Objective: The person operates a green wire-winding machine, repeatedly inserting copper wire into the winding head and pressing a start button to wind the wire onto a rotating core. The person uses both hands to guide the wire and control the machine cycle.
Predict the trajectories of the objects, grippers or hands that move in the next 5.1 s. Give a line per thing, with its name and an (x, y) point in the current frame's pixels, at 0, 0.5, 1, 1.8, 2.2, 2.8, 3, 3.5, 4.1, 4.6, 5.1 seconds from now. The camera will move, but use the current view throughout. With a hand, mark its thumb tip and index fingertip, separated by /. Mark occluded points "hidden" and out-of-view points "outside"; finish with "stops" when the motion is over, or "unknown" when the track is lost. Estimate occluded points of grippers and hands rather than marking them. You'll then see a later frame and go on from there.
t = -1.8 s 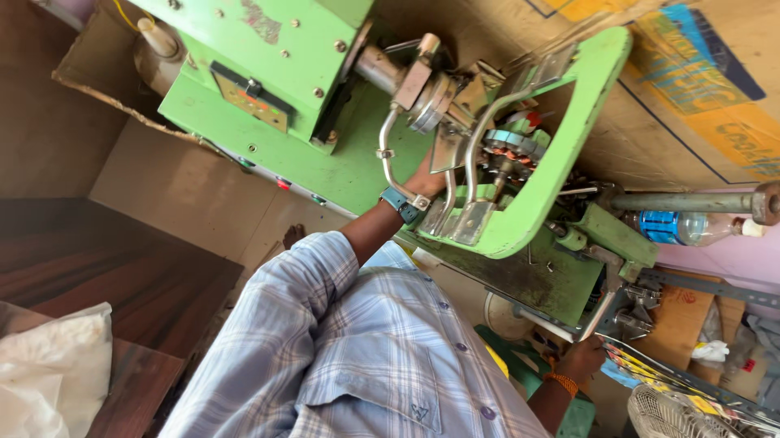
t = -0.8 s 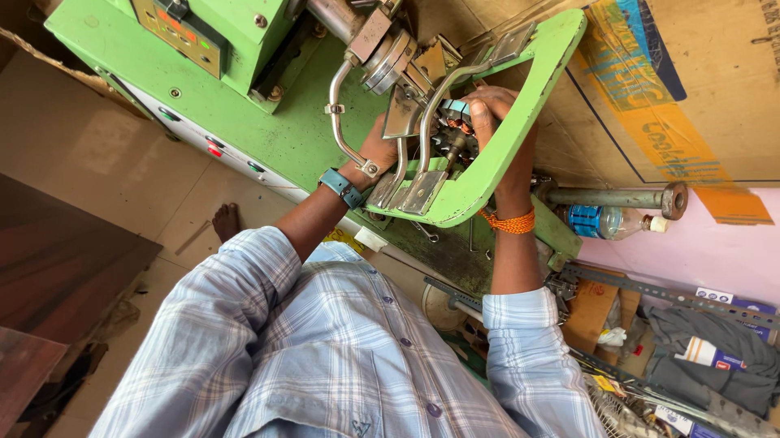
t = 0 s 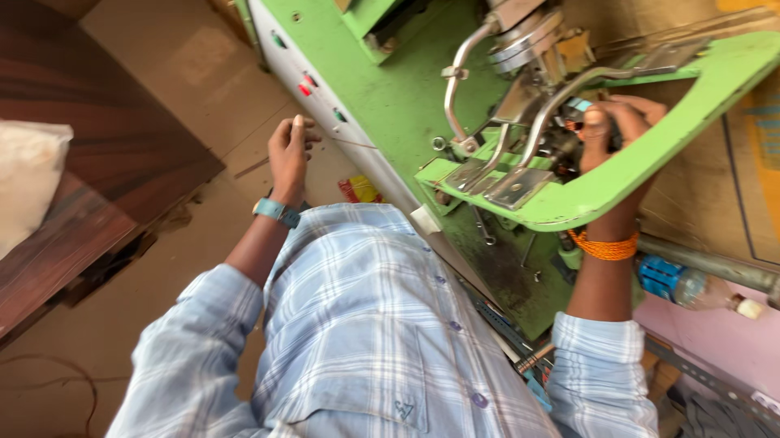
stator core with blue rim and copper coils: (583, 117) (580, 116) (583, 118) (586, 119) (590, 122) (565, 129) (562, 132) (571, 143) (570, 152) stops
left hand: (304, 118)/(314, 122) (317, 121)/(320, 111) (322, 144)/(334, 151) (334, 183)/(329, 178) (332, 185)/(328, 180) (337, 188)/(334, 180) (339, 187)/(334, 181) (346, 179)/(336, 186) (340, 192)/(334, 184) (344, 184)/(333, 185) (357, 189)/(349, 185)
right hand: (592, 113)/(596, 114) (588, 111)/(597, 109) (590, 108)/(600, 107) (589, 110)/(601, 108) (588, 128)/(592, 111) (598, 165)/(572, 121) (598, 168)/(567, 126) (594, 173)/(577, 129) (525, 195)/(564, 177) (559, 212)/(576, 185) (552, 196)/(587, 175)

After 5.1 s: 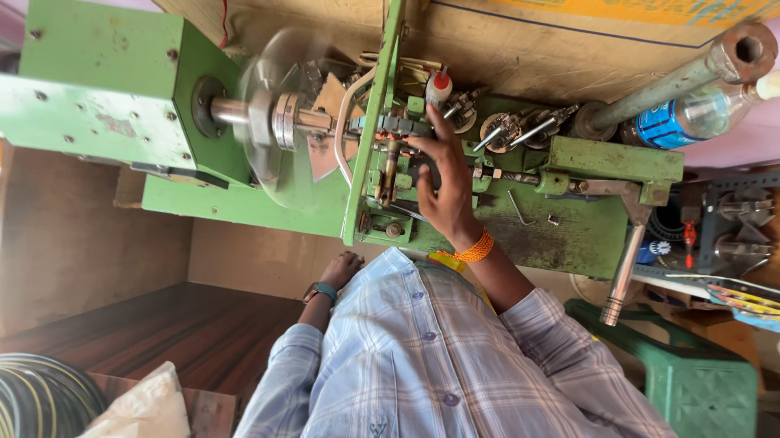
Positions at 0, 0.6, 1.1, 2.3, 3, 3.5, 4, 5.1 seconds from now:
left hand: (368, 255)/(366, 256) (356, 251)/(358, 263) (352, 253)/(354, 263) (356, 265)/(355, 266) (355, 261)/(353, 268) (356, 255)/(356, 266) (350, 256)/(355, 265) (351, 245)/(358, 256)
right hand: (430, 162)/(420, 132) (426, 151)/(422, 129) (406, 151)/(417, 126) (426, 181)/(437, 147) (446, 198)/(433, 144) (439, 197)/(425, 153) (439, 135)/(433, 117) (403, 138)/(409, 118)

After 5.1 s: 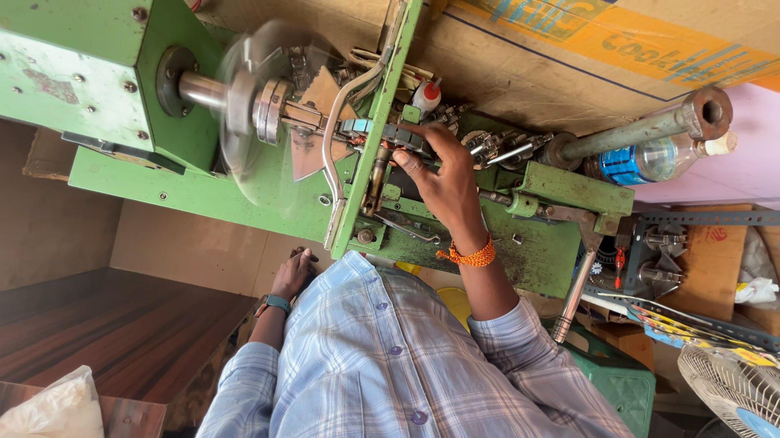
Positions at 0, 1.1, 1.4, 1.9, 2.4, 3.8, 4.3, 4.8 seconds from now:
stator core with blue rim and copper coils: (390, 136) (396, 123) (396, 123) (396, 123) (396, 123) (396, 123) (400, 130) (422, 120)
metal winding head with curved flyer arm: (243, 103) (243, 103) (243, 103) (243, 103) hidden (248, 99) (245, 92) (230, 88)
steel lever handle: (575, 294) (575, 294) (575, 294) (575, 294) (575, 294) (642, 257) (442, 283) (442, 283)
left hand: (310, 247)/(316, 258) (196, 269)/(230, 259) (137, 267)/(176, 248) (193, 206)/(221, 206) (314, 65)/(269, 65) (333, 265)/(324, 239) (333, 248)/(325, 211) (200, 204)/(179, 185)
right hand: (393, 152)/(400, 131) (445, 86)/(435, 74) (444, 82)/(431, 75) (610, 194)/(617, 184) (657, 298)/(661, 289) (717, 236)/(708, 245) (369, 132)/(365, 110) (395, 118)/(395, 101)

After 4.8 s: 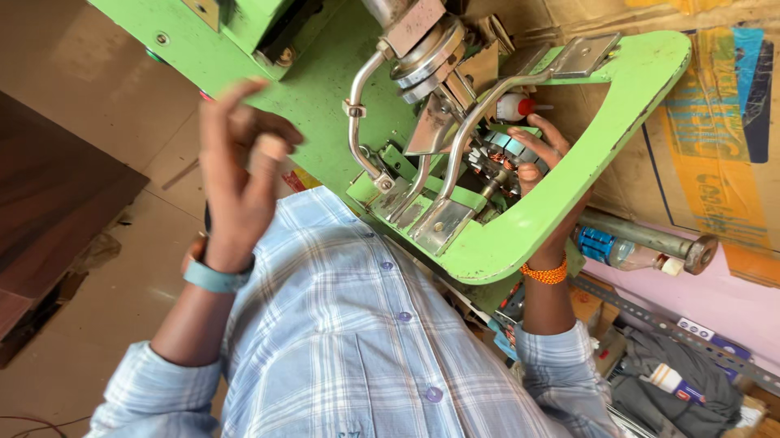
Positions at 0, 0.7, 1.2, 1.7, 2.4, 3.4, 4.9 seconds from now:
stator core with blue rim and copper coils: (512, 152) (515, 147) (505, 136) (479, 139) (479, 139) (482, 139) (488, 129)
metal winding head with curved flyer arm: (413, 27) (413, 27) (413, 27) (413, 27) (413, 27) (386, 29) (413, 37)
steel lever handle: (649, 419) (649, 419) (649, 419) (649, 419) (506, 320) (524, 363) hidden
left hand: (286, 135)/(261, 93) (244, 103)/(267, 69) (252, 101)/(277, 66) (270, 135)/(298, 116) (178, 96)/(221, 78) outside (394, 236)/(419, 193)
right hand: (519, 155)/(517, 132) (537, 166)/(531, 130) (529, 150)/(523, 120) (592, 274)/(586, 263) (508, 326)/(481, 327) (464, 161)/(496, 130) (471, 137)/(492, 126)

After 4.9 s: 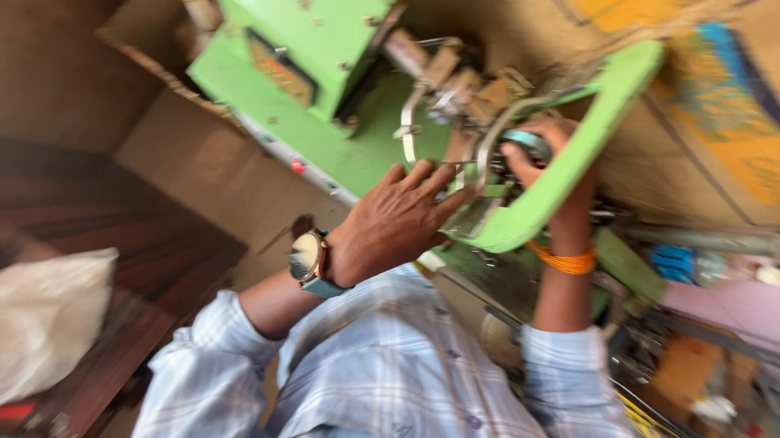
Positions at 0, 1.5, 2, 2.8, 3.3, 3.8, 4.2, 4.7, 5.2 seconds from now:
stator core with blue rim and copper coils: (525, 146) (520, 143) (518, 142) (523, 139) (525, 141) (533, 140) (523, 164) stops
metal winding head with curved flyer arm: (439, 68) (441, 85) stops
left hand: (445, 235)/(462, 192) (306, 104)/(228, 64) (283, 98)/(224, 66) (238, 131)/(223, 129) (231, 159)/(263, 149) (294, 215)/(307, 225) (331, 231)/(326, 226) (341, 245)/(334, 237) (335, 248)/(331, 244)
right hand: (505, 148)/(523, 135) (505, 145)/(521, 141) (506, 144)/(521, 136) (511, 146)/(526, 140) (515, 144)/(528, 135) (520, 145)/(531, 130) (578, 147)/(552, 123) (588, 158)/(541, 141) (579, 156)/(541, 148)

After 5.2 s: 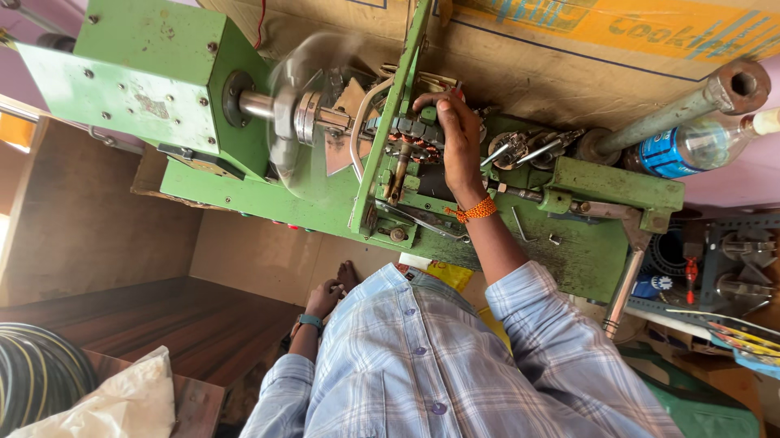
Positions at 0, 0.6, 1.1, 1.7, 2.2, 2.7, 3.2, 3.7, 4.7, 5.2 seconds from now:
right hand: (444, 99)/(419, 110) (446, 100)/(430, 90) stops

